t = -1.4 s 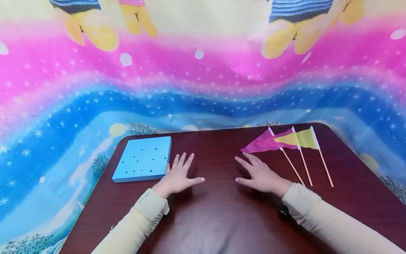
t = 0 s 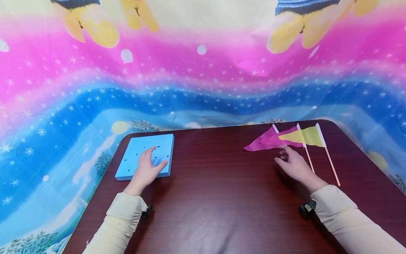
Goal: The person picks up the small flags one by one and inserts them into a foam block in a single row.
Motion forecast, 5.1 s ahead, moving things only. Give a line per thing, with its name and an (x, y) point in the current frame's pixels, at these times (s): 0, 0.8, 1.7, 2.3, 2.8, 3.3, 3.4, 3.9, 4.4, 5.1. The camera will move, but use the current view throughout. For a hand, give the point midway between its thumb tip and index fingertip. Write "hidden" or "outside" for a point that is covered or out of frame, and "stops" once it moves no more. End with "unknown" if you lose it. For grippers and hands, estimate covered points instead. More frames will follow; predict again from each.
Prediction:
blue foam block with holes: (146, 155) (146, 155) (146, 155) (146, 155) (147, 156) (147, 156) (147, 156) (147, 157) (148, 157) (158, 158)
pink pennant flag on a stick: (270, 141) (270, 141) (270, 141) (270, 141) (270, 141) (270, 141) (270, 141) (270, 141) (270, 141) (273, 133)
left hand: (162, 154) (148, 156) (137, 160) (128, 162) (122, 168) (123, 167) (123, 167) (124, 166) (125, 166) (136, 168)
right hand: (279, 153) (297, 155) (303, 162) (302, 167) (301, 168) (301, 168) (302, 168) (304, 167) (304, 167) (301, 163)

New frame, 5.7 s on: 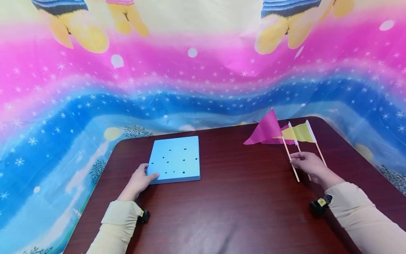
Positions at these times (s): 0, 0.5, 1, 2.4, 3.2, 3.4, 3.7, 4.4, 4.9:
blue foam block with holes: (174, 159) (185, 157) (195, 156) (199, 155) stops
pink pennant flag on a stick: (268, 129) (271, 125) (276, 119) (253, 99) (243, 108) (237, 104) (232, 107) (228, 112) (231, 112)
left hand: (154, 170) (165, 168) (174, 167) (180, 167) stops
right hand: (294, 159) (293, 157) (290, 153) (251, 133) (228, 139) (226, 139) (224, 140) (223, 144) (225, 146)

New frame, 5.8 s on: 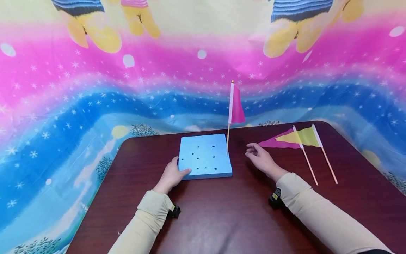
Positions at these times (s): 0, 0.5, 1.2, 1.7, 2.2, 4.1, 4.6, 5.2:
pink pennant flag on a stick: (285, 143) (285, 143) (285, 143) (285, 143) (285, 143) (287, 143) (286, 138) (286, 132)
right hand: (249, 150) (266, 147) (292, 147) (308, 150) (315, 157) (312, 166) unknown

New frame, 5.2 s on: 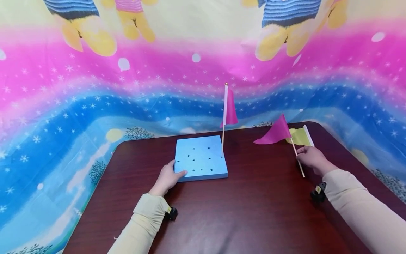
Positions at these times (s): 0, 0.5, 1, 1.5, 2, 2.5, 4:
pink pennant flag on a stick: (278, 132) (284, 112) (281, 105) (285, 106) (265, 104) (239, 106) (207, 109)
right hand: (299, 156) (288, 143) (278, 140) (265, 142) (249, 141) (232, 142) (201, 145)

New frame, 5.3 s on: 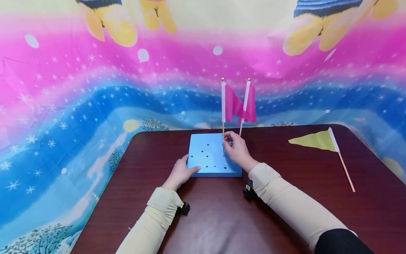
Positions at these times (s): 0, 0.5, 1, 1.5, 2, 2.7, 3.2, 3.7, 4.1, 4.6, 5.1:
pink pennant flag on a stick: (230, 105) (230, 109) (231, 114) (231, 115) (234, 113) stops
right hand: (225, 140) (225, 143) (226, 145) (227, 145) (236, 145) (258, 147) (268, 148) (284, 150) (294, 151) (314, 153) (332, 158)

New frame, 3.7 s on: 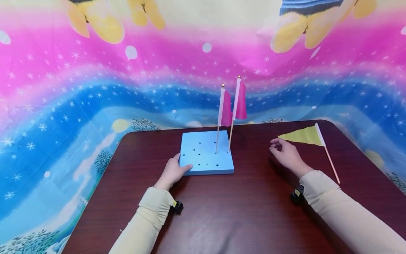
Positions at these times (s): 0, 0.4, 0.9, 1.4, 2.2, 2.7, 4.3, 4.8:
right hand: (273, 146) (283, 147) (302, 148) (319, 153) (337, 156) (340, 158) unknown

